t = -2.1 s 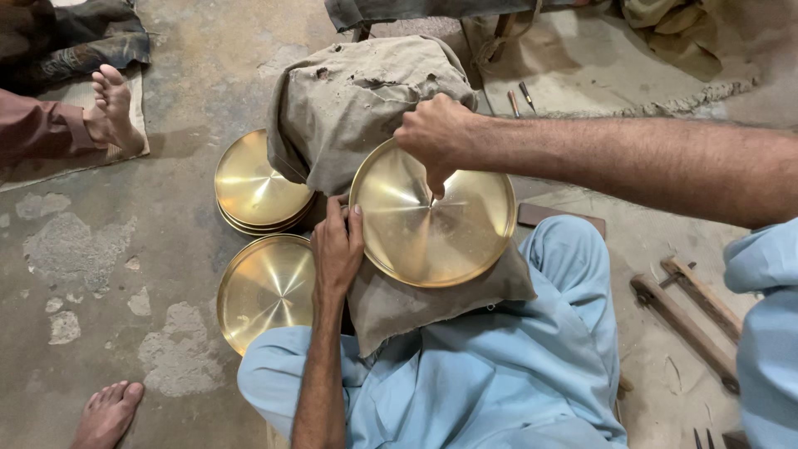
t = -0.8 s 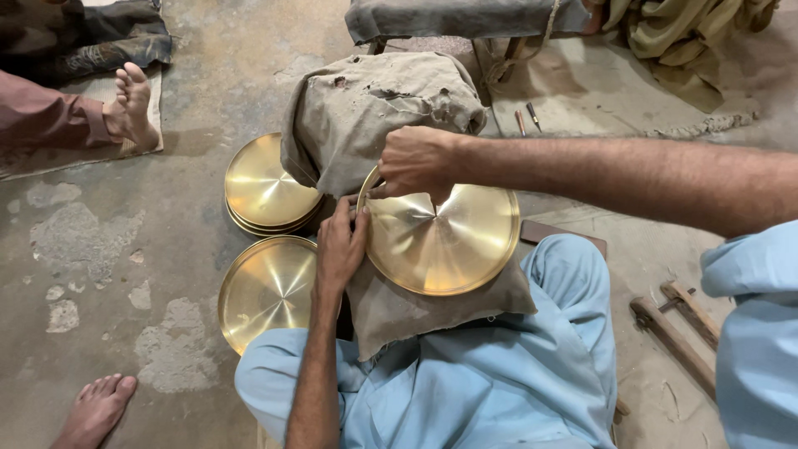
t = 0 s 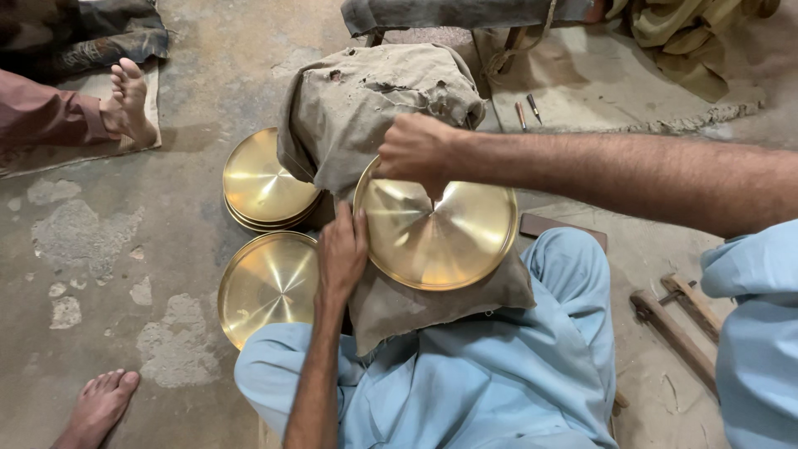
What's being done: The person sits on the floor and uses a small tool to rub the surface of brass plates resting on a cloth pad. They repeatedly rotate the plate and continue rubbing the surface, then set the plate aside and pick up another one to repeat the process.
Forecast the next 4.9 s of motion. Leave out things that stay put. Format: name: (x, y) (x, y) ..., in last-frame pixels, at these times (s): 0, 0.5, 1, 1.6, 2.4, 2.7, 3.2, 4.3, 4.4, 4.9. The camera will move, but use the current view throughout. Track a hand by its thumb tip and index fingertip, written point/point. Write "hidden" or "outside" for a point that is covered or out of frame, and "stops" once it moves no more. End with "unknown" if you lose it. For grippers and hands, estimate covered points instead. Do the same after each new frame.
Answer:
round brass plate: (435, 215) (435, 215) (435, 214) (436, 213) (435, 211) (436, 212) (435, 211) (183, 264) (194, 285) (270, 292)
dark metal divider compass: (433, 202) (432, 199) (440, 201) (441, 199) (435, 200) (432, 200) (440, 197) (605, 209) (598, 210) (518, 238)
left hand: (362, 208)/(357, 217) (358, 196)/(353, 197) (368, 233)/(362, 246) (363, 219)/(360, 224) (364, 220)/(361, 223) (365, 220)/(361, 225) (363, 216)/(359, 223) (97, 296)/(114, 297) (112, 304)/(124, 315) (211, 294)/(204, 303)
right hand: (436, 193)/(411, 165) (436, 200)/(381, 170) (454, 210)/(460, 157) (452, 204)/(435, 152) (406, 193)/(414, 187) (409, 182)/(369, 199) (451, 207)/(455, 152) (552, 236)/(589, 153) (544, 240)/(577, 156) (477, 272)/(495, 188)

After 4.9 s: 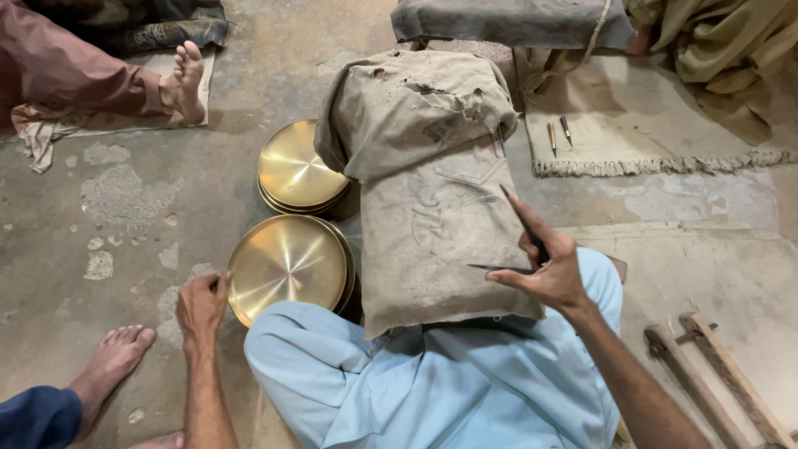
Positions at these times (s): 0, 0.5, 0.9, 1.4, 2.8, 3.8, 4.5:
round brass plate: (304, 165) (304, 165) (301, 160) (275, 123) (443, 219) (442, 225) (442, 225)
dark metal divider compass: (534, 249) (510, 264) (508, 268) (507, 265) (507, 209) (443, 204) (444, 205)
left hand: (231, 267)/(223, 275) (280, 187)/(263, 193) (275, 186)/(267, 192) (252, 94)/(246, 96) (371, 219)/(355, 225) (445, 211)/(447, 197) (445, 210)/(446, 199)
right hand: (488, 278)/(517, 198) (464, 289)/(501, 213) (462, 296)/(499, 218) (460, 287)/(496, 212) (491, 226)/(477, 134) (451, 208)/(402, 164) (444, 213)/(410, 168)

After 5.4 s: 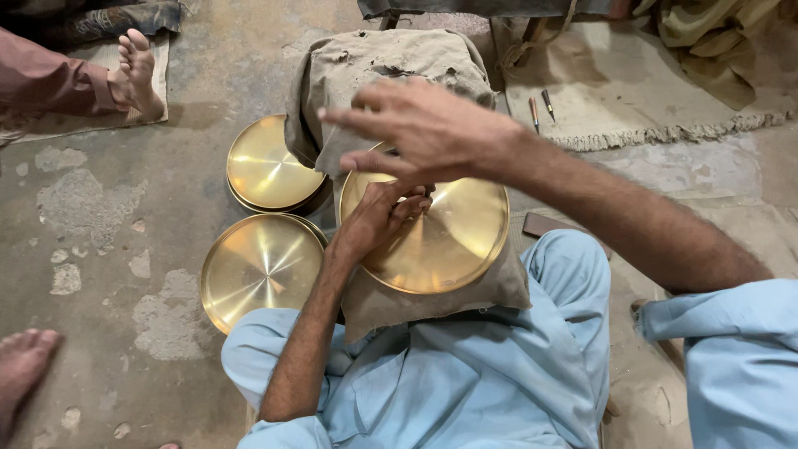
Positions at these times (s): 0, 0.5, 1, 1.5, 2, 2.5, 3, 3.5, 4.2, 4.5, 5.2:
round brass plate: (424, 217) (424, 217) (428, 213) (432, 213) (431, 212) (433, 212) (438, 211) stops
dark metal divider compass: (421, 193) (416, 209) (430, 190) (430, 191) (432, 190) (438, 196) (436, 189) (443, 196) (442, 196) (435, 192) (439, 189)
left hand: (423, 200)/(425, 181) (421, 204)/(424, 195) (347, 182)/(344, 176) (352, 187)/(357, 183) (352, 188)/(358, 181) (355, 198)/(358, 191) (357, 182)/(358, 178) (366, 230)/(360, 239) (367, 225)/(358, 231) (359, 182)/(358, 183) (366, 186)/(365, 175)
right hand: (353, 165)/(332, 104) (402, 196)/(412, 158) (440, 202)/(364, 165) (435, 197)/(386, 161) (439, 206)/(374, 159) (448, 204)/(425, 146) (437, 189)/(367, 172) (454, 205)/(460, 149) (456, 207)/(459, 148) (429, 187)/(368, 172) (437, 187)/(371, 168)

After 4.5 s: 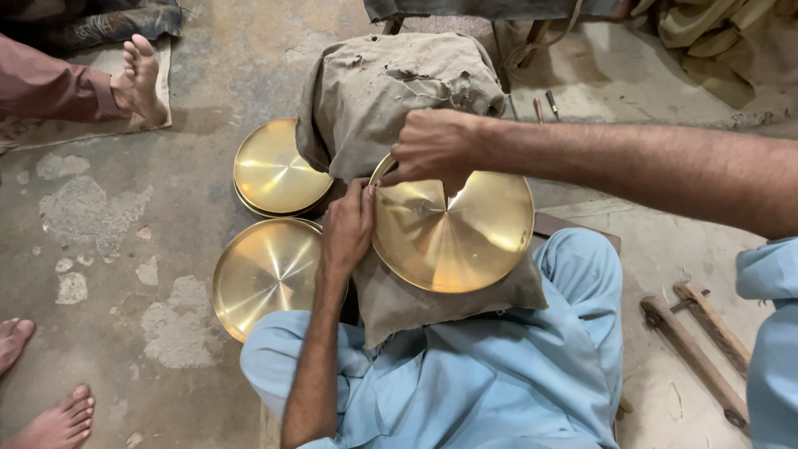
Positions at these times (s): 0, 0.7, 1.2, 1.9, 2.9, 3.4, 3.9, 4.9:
dark metal divider compass: (445, 195) (450, 191) (460, 192) (455, 195) (452, 190) (457, 197) stops
left hand: (370, 186)/(368, 186) (377, 190)/(375, 179) (375, 198)/(367, 200) (373, 210)/(363, 211) (377, 183)/(373, 187) (378, 203)/(368, 212) (381, 236)/(375, 247) (372, 204)/(364, 215)
right hand: (439, 190)/(378, 176) (447, 189)/(382, 171) (465, 202)/(441, 136) (463, 200)/(437, 136) (453, 191)/(390, 167) (466, 200)/(433, 136) (472, 208)/(488, 151) (467, 199)/(452, 148)

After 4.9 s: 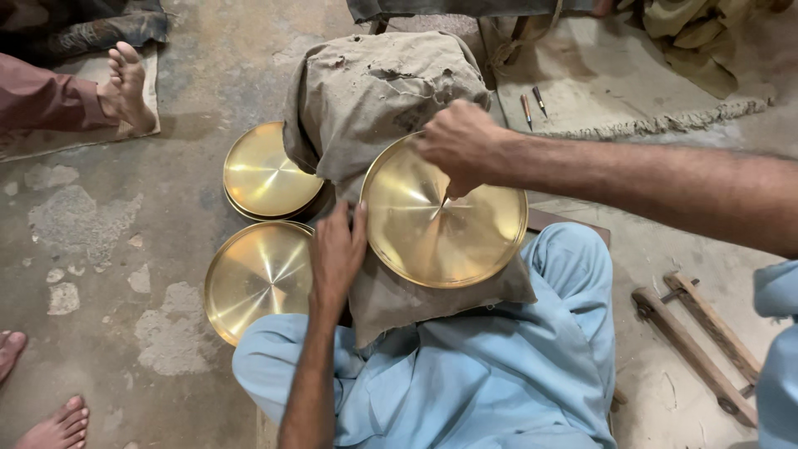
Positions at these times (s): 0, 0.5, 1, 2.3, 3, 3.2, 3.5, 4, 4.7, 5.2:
round brass plate: (444, 208) (446, 207) (447, 206) (445, 209) (443, 210) (444, 209) (310, 210) (247, 280) (267, 278) (267, 278)
round brass plate: (274, 170) (274, 170) (274, 170) (274, 170) (274, 170) (274, 170) (274, 170) (274, 170) (274, 170) (270, 139)
dark metal divider compass: (445, 196) (453, 195) (446, 191) (450, 189) (453, 196) (483, 187) (535, 225) (477, 248) (477, 254) (470, 253)
left hand: (362, 204)/(354, 216) (385, 239)/(375, 251) (372, 174)/(364, 178) (372, 166)/(366, 175) (361, 185)/(360, 190) (371, 169)/(365, 184) (216, 207)/(228, 213) (174, 276)/(185, 278) (255, 191)/(238, 201) (221, 136)/(213, 142)
right hand: (457, 197)/(440, 147) (466, 200)/(478, 147) (459, 192)/(394, 155) (457, 200)/(404, 144) (459, 204)/(431, 124) (460, 218)/(463, 115) (489, 240)/(513, 147) (440, 264)/(461, 184) (437, 273)/(458, 194) (432, 272)/(453, 193)

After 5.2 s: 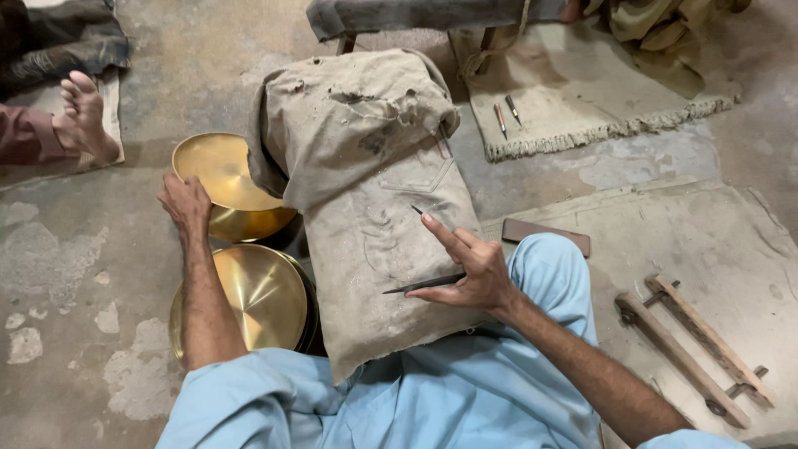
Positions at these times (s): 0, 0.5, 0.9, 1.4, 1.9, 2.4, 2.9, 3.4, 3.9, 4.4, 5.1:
round brass plate: (228, 173) (108, 159) (388, 242) (406, 241) stops
dark metal divider compass: (449, 274) (463, 262) (494, 208) (422, 219) (406, 216) (407, 217) (406, 217) (405, 220) (402, 228) (413, 212) (414, 209)
left hand: (188, 163)/(181, 170) outside/(10, 169) (303, 220)/(295, 224) (400, 232)/(402, 212) (407, 227)/(410, 209) (409, 227)/(411, 215) (407, 226)/(411, 212) (408, 225)/(408, 206) (405, 231)/(403, 215) (360, 235)/(357, 221) (326, 229)/(327, 211)
right hand: (412, 296)/(428, 214) (422, 275)/(455, 192) (454, 231)/(472, 119) (432, 230)/(360, 173) (413, 216)/(360, 180) (416, 215)/(363, 182) (412, 217)/(363, 183) (411, 230)/(347, 180) (322, 221)/(300, 165) (421, 217)/(347, 180) (423, 227)/(402, 166)

